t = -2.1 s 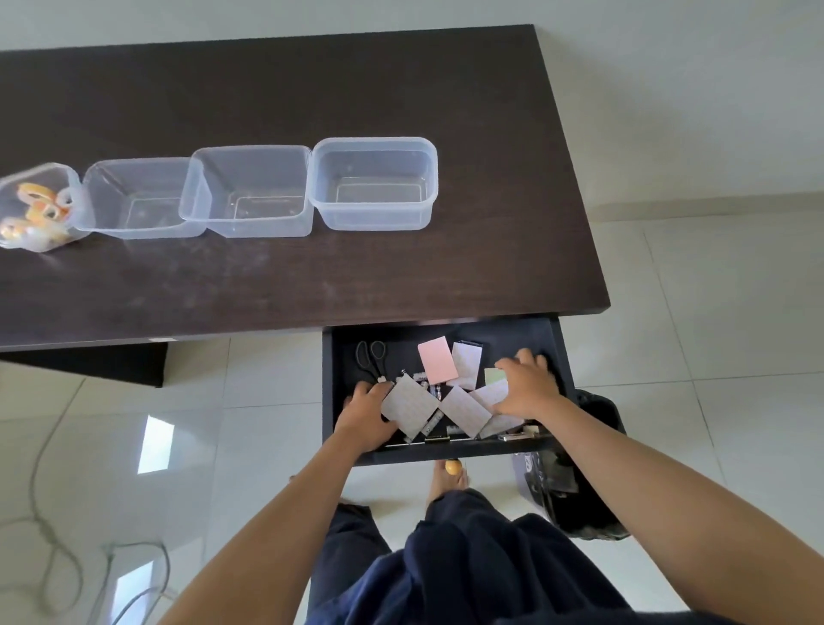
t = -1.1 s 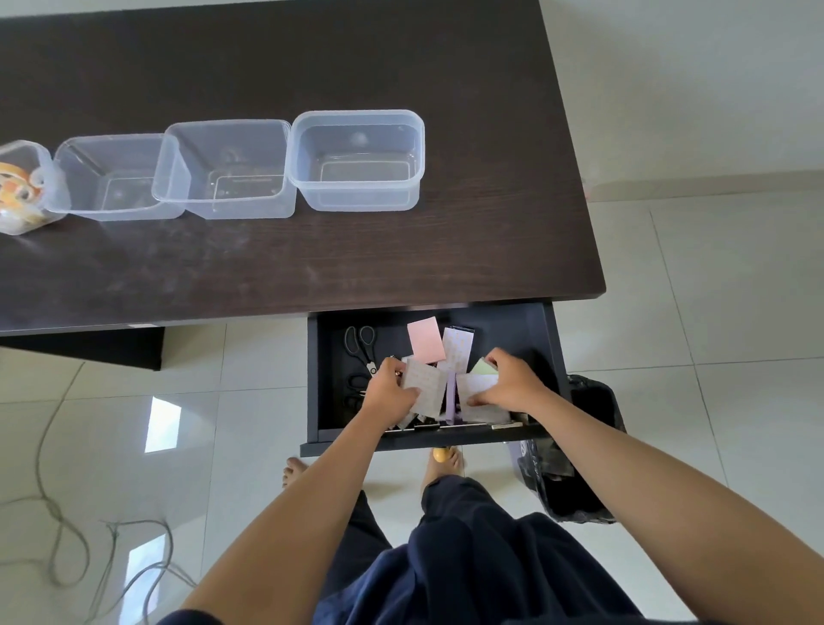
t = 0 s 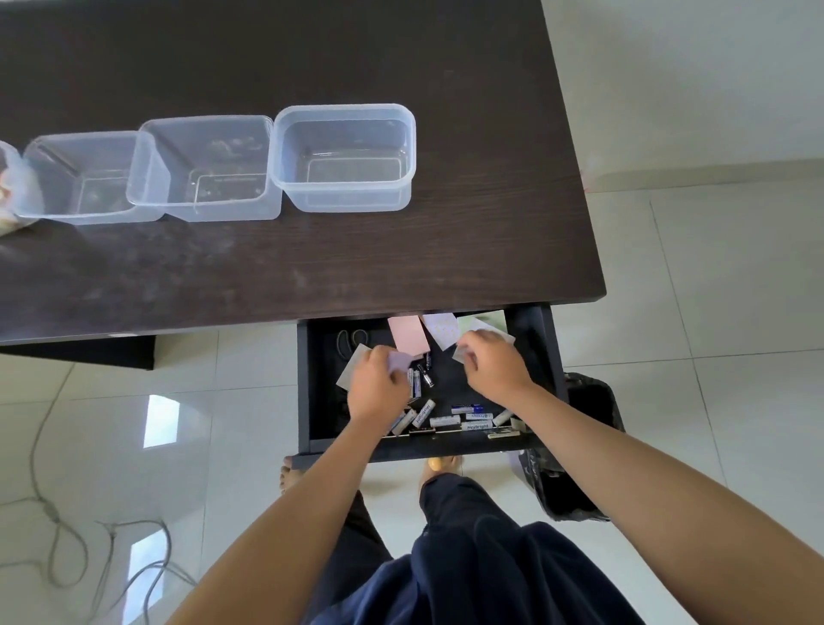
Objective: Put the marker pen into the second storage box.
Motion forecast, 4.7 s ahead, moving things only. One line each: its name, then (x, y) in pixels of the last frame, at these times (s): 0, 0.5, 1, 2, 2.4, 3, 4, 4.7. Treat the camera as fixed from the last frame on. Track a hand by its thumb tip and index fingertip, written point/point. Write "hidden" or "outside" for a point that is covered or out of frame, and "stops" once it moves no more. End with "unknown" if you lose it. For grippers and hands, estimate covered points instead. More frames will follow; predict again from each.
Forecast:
white patterned notepad: (357, 369) (351, 354) (353, 347) (357, 334) stops
purple sticky note pad: (399, 361) (385, 374) (370, 366) (337, 349) stops
white patterned notepad: (484, 344) (487, 361) stops
bunch of batteries: (415, 415) (415, 415) (415, 415) (415, 415) (415, 415) (426, 402) (424, 414) (416, 419)
bunch of batteries: (420, 380) (420, 380) (411, 385) (418, 387) (407, 392) (442, 383) (445, 418) (439, 418)
left hand: (393, 371)/(392, 355) (395, 393)/(386, 349) (379, 355)/(369, 334) (369, 399)/(387, 385) (357, 387)/(367, 364) (420, 409)/(419, 375) (424, 426)/(429, 403) (417, 428)/(417, 416)
right hand: (469, 356)/(463, 348) (433, 358)/(418, 336) (439, 387)/(419, 366) (440, 382)/(428, 364) (436, 398)/(393, 374) (458, 368)/(447, 348) (456, 399)/(433, 383) (434, 425)/(460, 430)

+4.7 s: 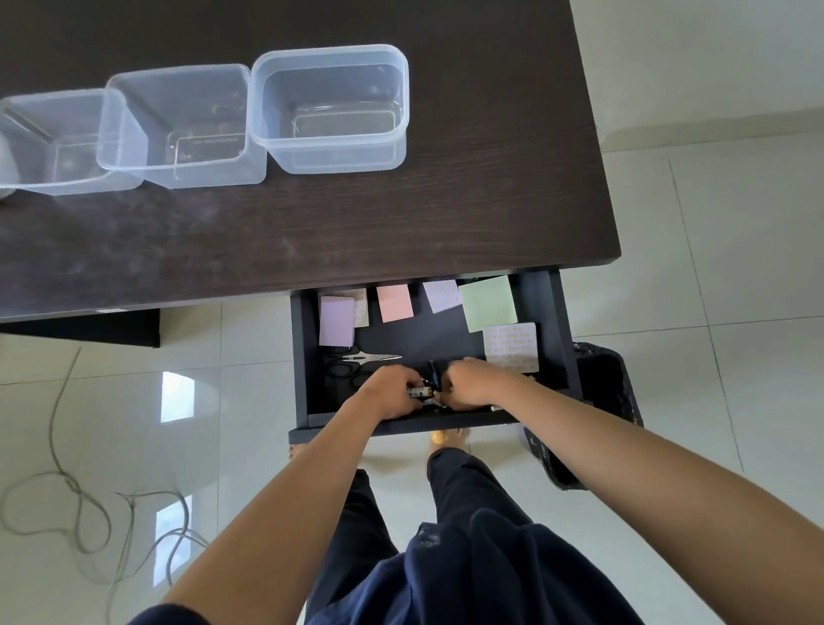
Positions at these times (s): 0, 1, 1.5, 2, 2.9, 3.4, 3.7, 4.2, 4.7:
bunch of batteries: (417, 392) (414, 391) (343, 317) (19, 131) (71, 155) stops
bunch of batteries: (442, 390) (462, 377) (391, 301) (82, 131) (97, 163) stops
left hand: (419, 400)/(419, 389) (423, 397)/(416, 394) (346, 320)/(349, 321) (30, 136)/(19, 145) (26, 138)/(43, 110) (194, 237)/(205, 222) (370, 363)/(375, 357) (370, 393)/(369, 406) (364, 383)/(366, 384)
right hand: (436, 397)/(463, 402) (441, 393)/(456, 395) (364, 312)/(369, 305) (41, 141)/(67, 134) (56, 120)/(35, 114) (217, 238)/(216, 230) (419, 350)/(418, 346) (521, 385)/(520, 391) (510, 389)/(520, 389)

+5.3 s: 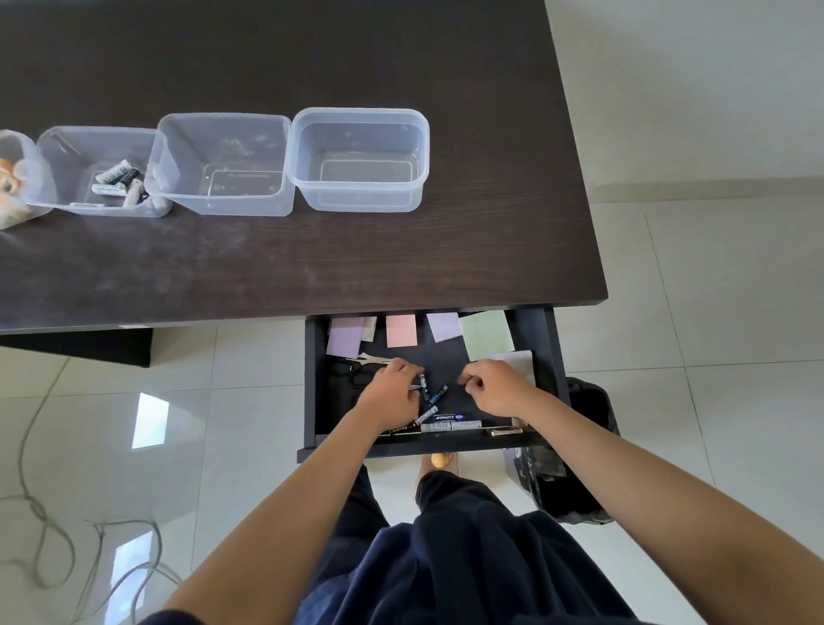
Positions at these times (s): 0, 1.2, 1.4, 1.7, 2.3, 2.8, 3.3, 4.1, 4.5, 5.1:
handful of batteries: (426, 399) (401, 421) (402, 423) (402, 420) (414, 420) stops
handful of batteries with a dark blue one: (451, 421) (430, 421) (429, 417) (433, 414) (454, 412) stops
left hand: (413, 392)/(419, 368) (385, 425)/(404, 423) (396, 426)/(407, 419) (413, 426)/(407, 426) (421, 424)/(421, 425) stops
right hand: (473, 382)/(459, 383) (430, 418)/(432, 418) (425, 423)/(431, 425) (425, 421)/(434, 428) (447, 423)/(448, 422) (454, 421)/(446, 425) (452, 420)/(445, 424) (453, 425)/(445, 422) (454, 427)/(445, 416) (457, 425)/(448, 413)

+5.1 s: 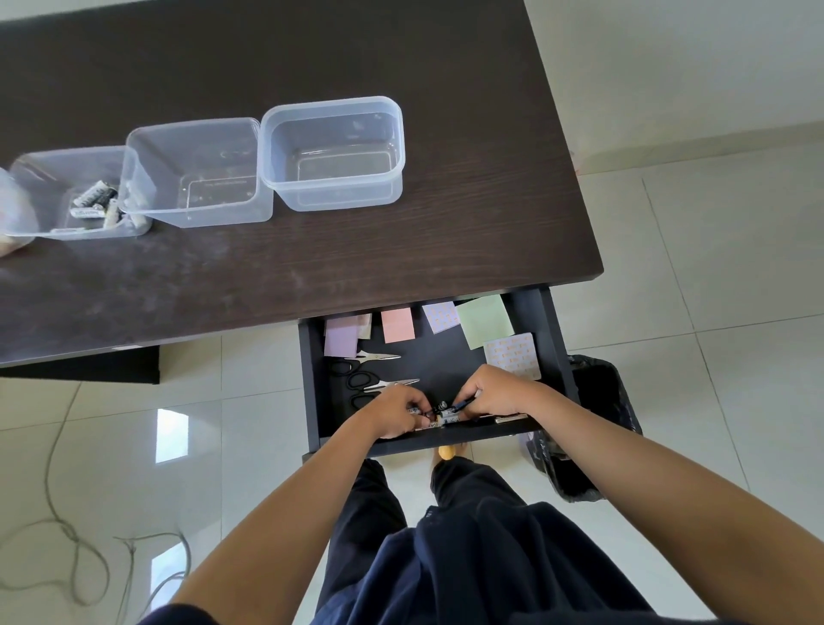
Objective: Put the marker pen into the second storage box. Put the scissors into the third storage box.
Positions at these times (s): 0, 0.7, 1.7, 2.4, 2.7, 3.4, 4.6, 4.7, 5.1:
purple sticky note pad: (341, 339) (341, 339) (341, 339) (341, 339) (341, 339) hidden (380, 380) stops
white patterned notepad: (512, 357) hidden hidden hidden hidden (496, 355) (507, 384) stops
green sticky note pad: (484, 321) (484, 321) (484, 321) (484, 321) (484, 321) (484, 321) (466, 340) (466, 341) (461, 351)
handful of batteries: (418, 412) (300, 338) (72, 203) (76, 217) stops
handful of batteries with a dark blue one: (453, 408) (351, 317) (101, 188) stops
black-handled scissors: (359, 357) (359, 357) (359, 357) (359, 357) (359, 357) (359, 357) (397, 393) stops
left hand: (426, 422)/(427, 418) (299, 348)/(300, 348) (50, 207)/(68, 197) (95, 226)/(101, 210) (238, 281)/(250, 271) (377, 364)/(362, 318) (380, 383)/(369, 339) (379, 383)/(365, 337) (386, 386)/(366, 338)
right hand: (462, 415)/(452, 404) (346, 326)/(339, 315) (80, 192)/(88, 194) (119, 194)/(119, 187) (256, 259)/(255, 252) (486, 369)/(487, 330) (462, 343)/(469, 304) (462, 344)/(469, 306) (447, 343)/(451, 319)

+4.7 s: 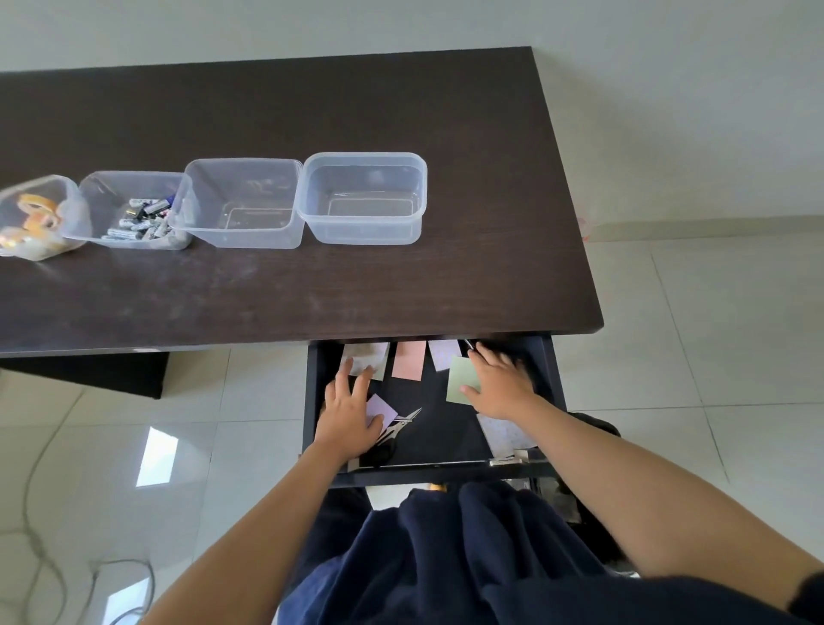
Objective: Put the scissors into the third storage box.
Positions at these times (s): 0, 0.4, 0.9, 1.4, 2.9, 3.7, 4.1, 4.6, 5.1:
purple sticky note pad: (380, 411) (381, 411) (381, 420) (410, 429) hidden hidden (413, 440) (413, 440) (426, 450)
small blue and black marker pen: hidden (461, 347) (465, 354) (473, 362) (114, 216) (121, 233) hidden hidden hidden
black-handled scissors: (394, 427) (394, 426) (397, 424) (413, 401) stops
left hand: (378, 414)/(370, 367) (385, 417)/(370, 368) (385, 435)/(375, 389) (400, 443)/(396, 414) (86, 262)/(40, 223) (83, 275)/(53, 238) (243, 348)/(238, 326) (396, 446)/(384, 421) (383, 440)/(394, 423)
right hand: (463, 384)/(473, 348) (448, 381)/(455, 358) (465, 361)/(464, 351) (476, 367)/(473, 366) (125, 219)/(124, 220) (134, 244)/(136, 236) (290, 334)/(294, 335) (439, 436)/(429, 414) (445, 447)/(441, 437)

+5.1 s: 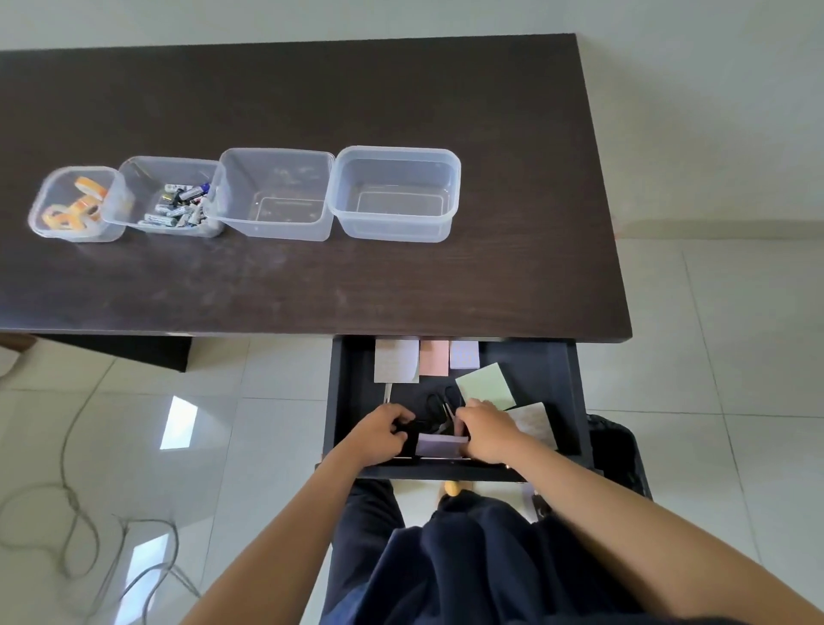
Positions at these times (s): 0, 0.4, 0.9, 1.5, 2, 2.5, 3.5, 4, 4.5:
white patterned notepad: (397, 361) (397, 361) (398, 359) (424, 372) stops
purple sticky note pad: (442, 446) (482, 392) (497, 380) (505, 379) stops
black-handled scissors: hidden hidden hidden (392, 370) (386, 392) (385, 390) (392, 393) (374, 393) (200, 337)
black-handled scissors: (445, 406) (445, 406) (445, 406) (443, 412) (446, 421) (445, 420) (441, 410) (418, 405) (103, 343)
black-handled scissors: hidden (431, 431) (431, 431) (431, 431) (431, 431) (428, 437) (428, 422) (412, 387) (192, 323)
left hand: (401, 433)/(412, 417) (411, 421)/(406, 388) (414, 409)/(389, 365) (398, 413)/(396, 381) (400, 424)/(395, 392) (396, 417)/(395, 382) (402, 395)/(391, 367) (373, 383)/(363, 378) (168, 323)/(172, 339)
right hand: (461, 444)/(457, 434) (499, 398)/(503, 393) (467, 411)/(457, 397) (465, 426)/(435, 390) (466, 431)/(447, 403) (449, 441)/(438, 416) (424, 441)/(432, 428) (417, 381)/(413, 349) (265, 275)/(278, 243)

